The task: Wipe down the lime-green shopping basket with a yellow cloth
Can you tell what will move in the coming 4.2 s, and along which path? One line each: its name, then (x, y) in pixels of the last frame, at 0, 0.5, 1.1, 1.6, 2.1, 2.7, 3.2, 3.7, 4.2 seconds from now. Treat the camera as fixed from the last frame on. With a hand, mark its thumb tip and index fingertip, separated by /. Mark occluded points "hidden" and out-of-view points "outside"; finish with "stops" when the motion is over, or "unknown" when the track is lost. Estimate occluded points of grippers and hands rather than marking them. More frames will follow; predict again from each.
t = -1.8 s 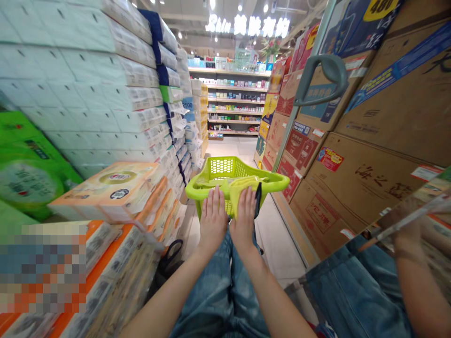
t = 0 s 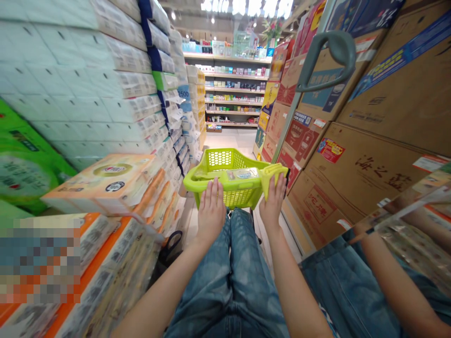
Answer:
yellow cloth with dark backing: (272, 176) (235, 183) (236, 182) (271, 177) (246, 181) (236, 184) (238, 182) (274, 176) (238, 183)
right hand: (266, 198)/(272, 175) (234, 205)/(229, 187) (234, 203)/(236, 182) (259, 198)/(271, 177) (249, 202)/(253, 181) (241, 202)/(240, 183) (237, 203)/(240, 181) (268, 198)/(279, 176) (242, 201)/(239, 182)

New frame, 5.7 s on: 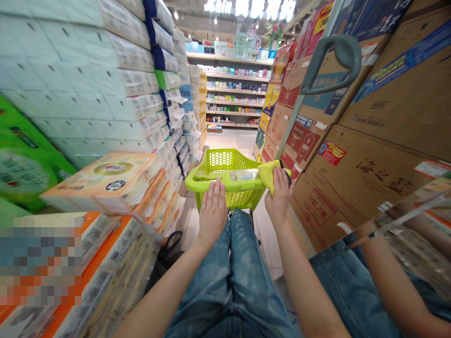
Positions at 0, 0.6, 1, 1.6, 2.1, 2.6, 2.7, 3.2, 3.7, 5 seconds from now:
yellow cloth with dark backing: (271, 174) (263, 181) (239, 186) (265, 183) (246, 182) (264, 179) (265, 182) (246, 185) (247, 182) (263, 181)
lime-green shopping basket cart: (232, 177) (225, 180) (221, 177) stops
left hand: (224, 204)/(223, 183) (207, 197)/(205, 179) (222, 195)/(220, 174) (227, 196)/(230, 176) (228, 199)/(232, 178) (230, 199)/(233, 177) (230, 199)/(233, 178) (229, 199)/(234, 178) (230, 198)/(232, 177) (224, 198)/(228, 179)
right hand: (272, 191)/(273, 168) (269, 193)/(263, 178) (243, 197)/(241, 177) (265, 191)/(268, 174) (237, 200)/(239, 179) (266, 193)/(269, 170) (263, 198)/(272, 175) (247, 205)/(247, 184) (241, 203)/(246, 182) (253, 201)/(265, 180)

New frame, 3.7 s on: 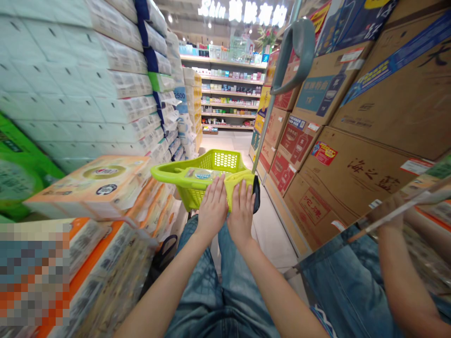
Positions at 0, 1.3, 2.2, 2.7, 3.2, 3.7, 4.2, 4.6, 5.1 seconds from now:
yellow cloth with dark backing: (241, 184) (257, 182) (252, 183) (258, 181) (237, 185) (257, 183) (253, 185) (240, 186) (261, 181)
right hand: (236, 204)/(240, 184) (248, 202)/(259, 181) (242, 203)/(250, 182) (256, 204)/(261, 180) (231, 205)/(228, 182) (249, 205)/(256, 182) (252, 208)/(253, 186) (234, 205)/(237, 183) (256, 206)/(263, 181)

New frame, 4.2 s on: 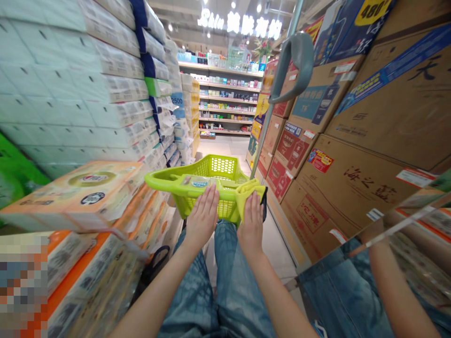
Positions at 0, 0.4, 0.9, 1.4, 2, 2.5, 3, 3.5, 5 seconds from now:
yellow cloth with dark backing: (250, 194) (236, 195) (259, 190) (235, 193) (237, 195) (256, 191) (233, 193) (253, 191) (251, 194)
right hand: (249, 218)/(251, 195) (230, 215)/(233, 193) (254, 217)/(261, 190) (231, 216)/(226, 192) (228, 212)/(232, 189) (255, 218)/(257, 189) (225, 215)/(223, 191) (245, 211)/(255, 186) (249, 221)/(251, 196)

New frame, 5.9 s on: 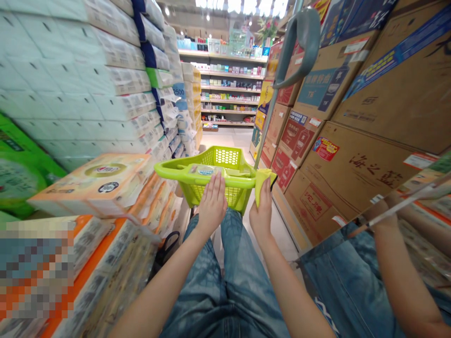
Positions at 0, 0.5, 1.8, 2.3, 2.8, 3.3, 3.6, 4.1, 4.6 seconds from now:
yellow cloth with dark backing: (264, 181) (246, 182) (262, 183) (246, 182) (237, 182) (260, 180) (237, 182) (241, 181) (263, 178)
right hand: (257, 204)/(266, 178) (245, 206)/(243, 183) (258, 205)/(265, 181) (245, 205)/(243, 181) (232, 203)/(233, 179) (249, 204)/(256, 179) (231, 203)/(229, 181) (233, 198)/(237, 176) (259, 201)/(265, 175)

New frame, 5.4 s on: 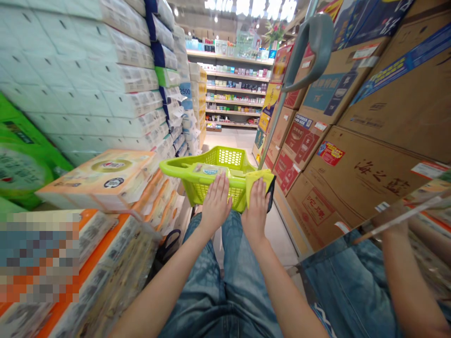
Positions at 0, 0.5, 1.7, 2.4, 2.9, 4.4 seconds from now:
yellow cloth with dark backing: (259, 182) (269, 182) (247, 183) (250, 183) (242, 184) (253, 179)
right hand: (251, 204)/(257, 180) (262, 206)/(269, 182) (244, 205)/(244, 183) (247, 206)/(247, 183) (235, 203)/(236, 183) (254, 199)/(246, 174)

